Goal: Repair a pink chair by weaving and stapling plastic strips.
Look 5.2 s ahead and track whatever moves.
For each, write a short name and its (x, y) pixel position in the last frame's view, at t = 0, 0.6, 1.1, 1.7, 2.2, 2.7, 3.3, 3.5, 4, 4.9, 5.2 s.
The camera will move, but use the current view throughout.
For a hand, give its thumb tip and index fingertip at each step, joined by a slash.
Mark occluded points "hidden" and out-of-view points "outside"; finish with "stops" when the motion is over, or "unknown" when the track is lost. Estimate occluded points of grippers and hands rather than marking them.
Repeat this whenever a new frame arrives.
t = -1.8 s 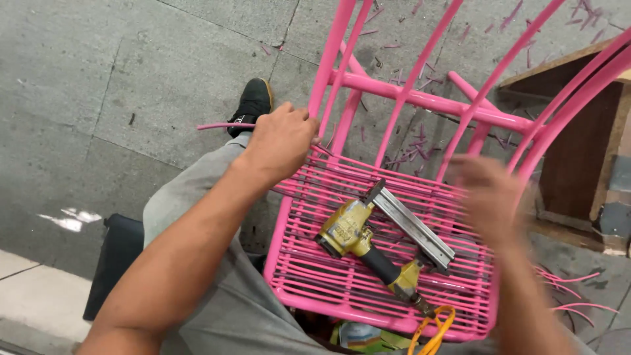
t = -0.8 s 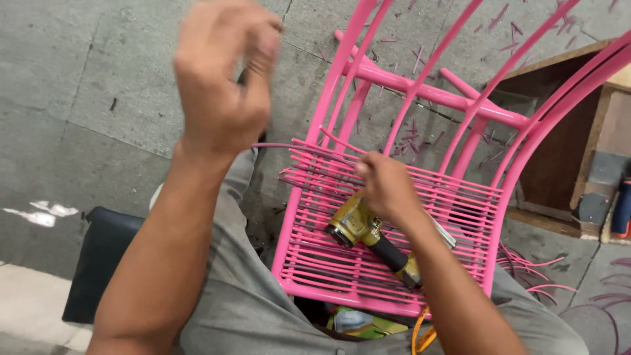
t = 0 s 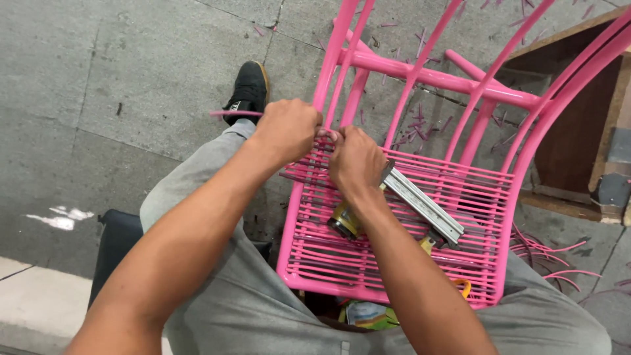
pink chair: (412, 163) (412, 163) (412, 163) (412, 163) (412, 163) (412, 163) (412, 163) (412, 163) (412, 163) (412, 163) (397, 160)
yellow pneumatic staple gun: (392, 217) (392, 217) (392, 217) (392, 217) (392, 217) (392, 217) (392, 217) (392, 217) (392, 217) (380, 218) (375, 208)
long purple plastic strip: (252, 114) (251, 121) (250, 121) (241, 133) (242, 131) (247, 138) (253, 115) (252, 111) (251, 101) (249, 106) (246, 101)
left hand: (323, 132)/(312, 130) (311, 130)/(311, 116) (305, 131)/(304, 123) (305, 127)/(308, 122) (311, 125)/(309, 121) (315, 126)/(311, 122) (314, 127)/(306, 116) (313, 129)/(303, 113) (316, 132)/(299, 118) (296, 134)/(296, 116) (294, 132)/(297, 113)
right hand: (336, 134)/(340, 137) (328, 133)/(332, 130) (366, 172)/(370, 162) (355, 231)/(382, 190) (344, 142)/(332, 132) (335, 133)/(330, 127) (337, 134)/(329, 128) (340, 135)/(328, 127) (328, 129)/(332, 128) (358, 238)/(397, 187) (364, 234)/(384, 180)

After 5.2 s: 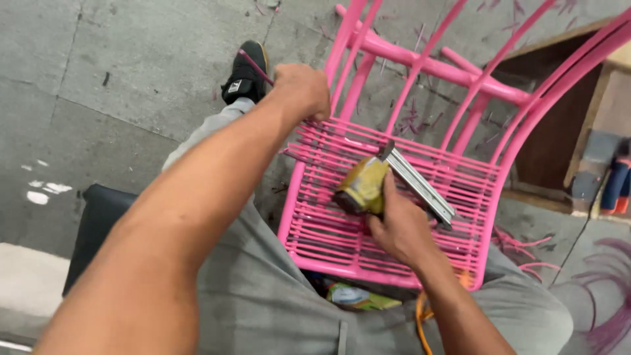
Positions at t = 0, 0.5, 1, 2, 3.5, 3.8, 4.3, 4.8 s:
pink chair: (409, 150) (404, 146) (387, 144) (387, 144) (410, 151) (398, 152) (390, 145) (383, 145)
yellow pneumatic staple gun: (387, 193) (367, 152) (362, 150) (357, 151) (398, 228) stops
long purple plastic strip: (266, 79) (275, 79) (275, 76) (278, 77) (285, 104) (347, 114) (311, 83) (286, 80)
left hand: (309, 115)/(312, 98) (316, 114)/(315, 95) (318, 116)/(316, 93) (322, 116)/(316, 91) (336, 117)/(343, 113) (338, 125)/(339, 119) (311, 81)/(296, 88) (304, 92)/(295, 99)
right hand: (372, 219)/(395, 168) (406, 112)/(360, 147) (396, 108)/(354, 146) (378, 107)/(348, 144) (389, 267)/(401, 228) (407, 285)/(416, 253) (576, 316)/(589, 308) (547, 326)/(547, 319)

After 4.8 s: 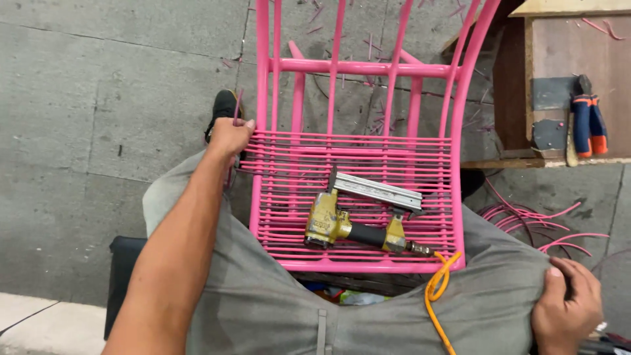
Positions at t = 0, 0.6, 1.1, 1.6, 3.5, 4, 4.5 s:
pink chair: (358, 142) (352, 143) (349, 145) (348, 146) (383, 160) stops
left hand: (253, 123)/(251, 131) (262, 129)/(255, 133) (269, 135)/(255, 134) (266, 137)/(252, 134) unknown
right hand: (556, 278)/(555, 271) (555, 277)/(551, 268) (551, 278)/(547, 270) (550, 276)/(546, 266) (477, 263)/(479, 266) (468, 217)/(471, 220) (548, 249)/(551, 247)

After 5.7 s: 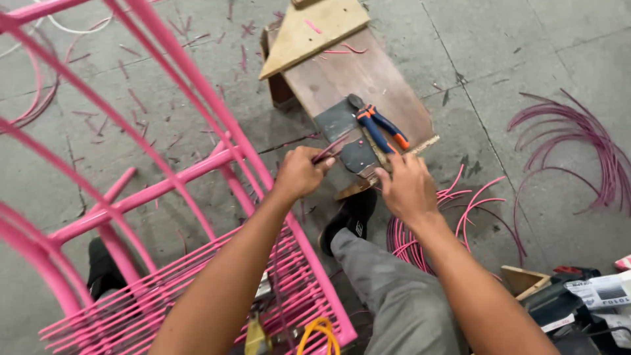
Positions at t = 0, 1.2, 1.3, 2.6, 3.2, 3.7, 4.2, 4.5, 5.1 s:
long purple plastic strip: (317, 158) (308, 158) (305, 157) (234, 217) (214, 212) (228, 229) (247, 211) (175, 286) (87, 334)
short purple plastic strip: (330, 158) (333, 156) (329, 155) (334, 151) (334, 155) (326, 159) (319, 164) (313, 168) (278, 193)
knife with pale yellow handle: (378, 153) (375, 150) (373, 149) (353, 164) (348, 168) (344, 166) (345, 167) (373, 151) (375, 163)
left hand: (331, 161)/(326, 162) (332, 159)/(336, 171) (328, 157)/(334, 170) (333, 155)/(325, 151) (328, 157)/(326, 153) (328, 155)/(322, 148) (331, 157)/(324, 153) (310, 173)/(308, 178) (272, 201)/(276, 205)
right hand: (378, 171)/(389, 164) (377, 166)/(385, 151) (379, 163)/(388, 152) (360, 176)/(356, 154) (357, 181)/(351, 155) (355, 182)/(352, 159) (355, 173)/(350, 161) (378, 160)/(368, 140) (297, 193)/(292, 181)

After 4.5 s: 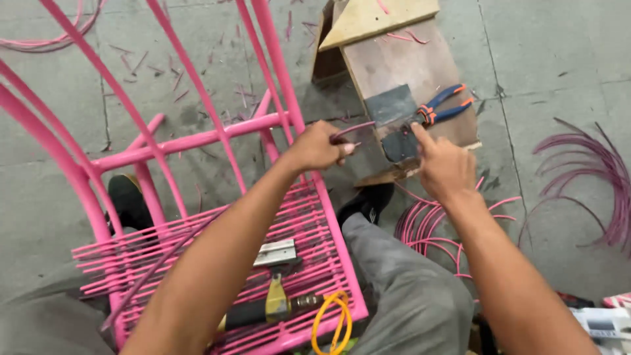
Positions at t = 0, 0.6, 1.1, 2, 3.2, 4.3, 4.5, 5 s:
long purple plastic strip: (202, 227) (122, 249) (170, 246) (329, 142) (232, 161) (197, 199) (170, 243) (115, 308)
short purple plastic strip: (355, 145) (321, 160) (332, 158) (351, 155) (376, 136) hidden hidden hidden
knife with pale yellow handle: (419, 141) (423, 151) (423, 151) (419, 145) (392, 149) (429, 149) (428, 148) (430, 160)
left hand: (351, 149)/(347, 154) (315, 166)/(316, 171) (296, 175)/(287, 173) (344, 157)/(334, 157) (376, 137)/(372, 133) (359, 144)/(356, 140) (315, 166)/(311, 166) (284, 195)/(278, 197)
right hand: (420, 151)/(415, 130) (341, 163)/(337, 151) (337, 154)/(338, 143) (426, 156)/(437, 142) (400, 163)/(396, 140) (429, 156)/(424, 136) (431, 166)/(430, 140) (342, 154)/(338, 151)

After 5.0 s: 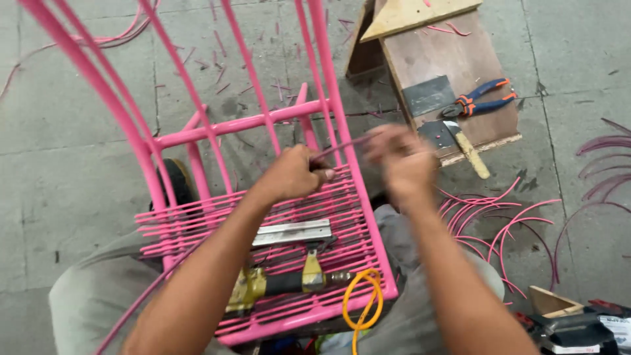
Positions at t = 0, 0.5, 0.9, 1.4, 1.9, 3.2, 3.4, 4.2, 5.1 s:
long purple plastic strip: (182, 258) (154, 272) (160, 270) (166, 273) (208, 243) (224, 219) (265, 173) (214, 220) (247, 159)
short purple plastic strip: hidden (345, 179) (340, 169) (333, 173) (339, 165) (289, 174) (289, 174) (340, 165) (282, 172)
left hand: (329, 175)/(323, 177) (334, 165)/(332, 165) (334, 172)/(330, 171) (328, 176)/(328, 171) (329, 167)/(330, 163) stops
right hand: (387, 138)/(383, 136) (363, 173)/(359, 173) (344, 169)/(337, 172) (340, 169)/(332, 166) (361, 168)/(362, 162) (288, 278)/(287, 269) (274, 293)/(269, 271) (258, 301)/(257, 269) (290, 275)/(286, 248)

